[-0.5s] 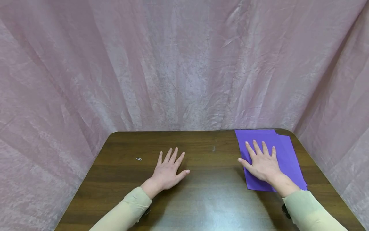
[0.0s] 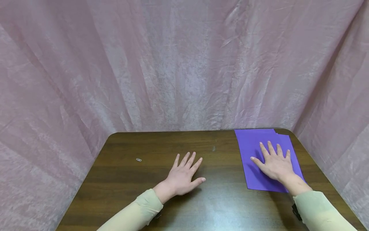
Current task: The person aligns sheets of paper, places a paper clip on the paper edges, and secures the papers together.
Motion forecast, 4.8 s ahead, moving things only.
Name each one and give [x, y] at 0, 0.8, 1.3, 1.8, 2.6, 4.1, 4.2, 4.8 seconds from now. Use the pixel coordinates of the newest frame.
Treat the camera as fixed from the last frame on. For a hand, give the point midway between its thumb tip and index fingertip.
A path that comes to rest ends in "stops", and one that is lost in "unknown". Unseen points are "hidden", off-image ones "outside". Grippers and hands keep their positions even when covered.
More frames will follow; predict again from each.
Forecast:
stack of purple paper sheets: [269, 158] [269, 158] [269, 158] [269, 158] [268, 159] [249, 162] [248, 162] [237, 164]
left hand: [202, 168] [229, 180] [250, 188] unknown
right hand: [253, 150] [273, 152] [278, 152] [277, 153] [275, 154] [257, 159] [256, 159] [246, 161]

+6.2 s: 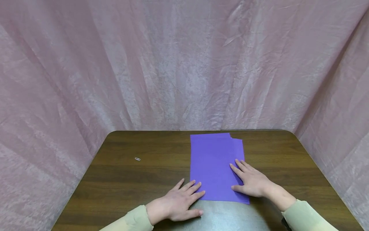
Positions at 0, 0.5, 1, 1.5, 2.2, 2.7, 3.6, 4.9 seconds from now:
stack of purple paper sheets: [217, 166] [211, 167] [206, 168] [202, 167] stops
left hand: [202, 200] [196, 200] [190, 201] [186, 201] [187, 195] [185, 173] [166, 160] [168, 162]
right hand: [229, 175] [222, 175] [217, 176] [214, 176] [213, 173] [218, 162] [236, 161] [232, 165]

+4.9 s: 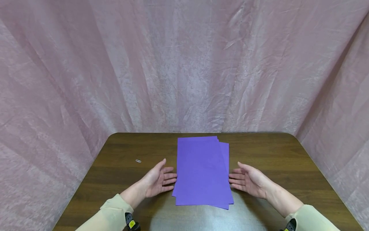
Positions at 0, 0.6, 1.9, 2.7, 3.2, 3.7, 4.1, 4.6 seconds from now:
left hand: [168, 164] [168, 165] [178, 169] [184, 174] [183, 171] [184, 172] [184, 174] [185, 171]
right hand: [233, 167] [232, 167] [233, 166] [233, 167] [230, 167] [220, 167] stops

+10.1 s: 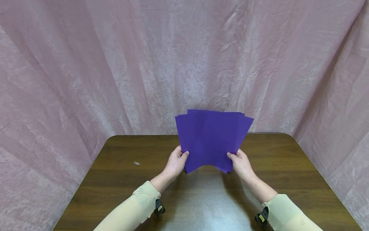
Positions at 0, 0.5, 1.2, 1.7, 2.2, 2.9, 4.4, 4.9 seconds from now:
left hand: [188, 149] [188, 148] [186, 143] [184, 128] [184, 128] [185, 129] [188, 137] [189, 144]
right hand: [225, 151] [224, 150] [226, 143] [227, 144] [229, 140] [228, 137] [226, 145] [222, 154]

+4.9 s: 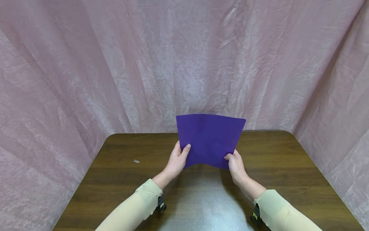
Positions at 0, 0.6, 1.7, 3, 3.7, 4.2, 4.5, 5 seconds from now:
right hand: [222, 152] [225, 141] [226, 111] [192, 120] [233, 110] [229, 130] [226, 145] [225, 146]

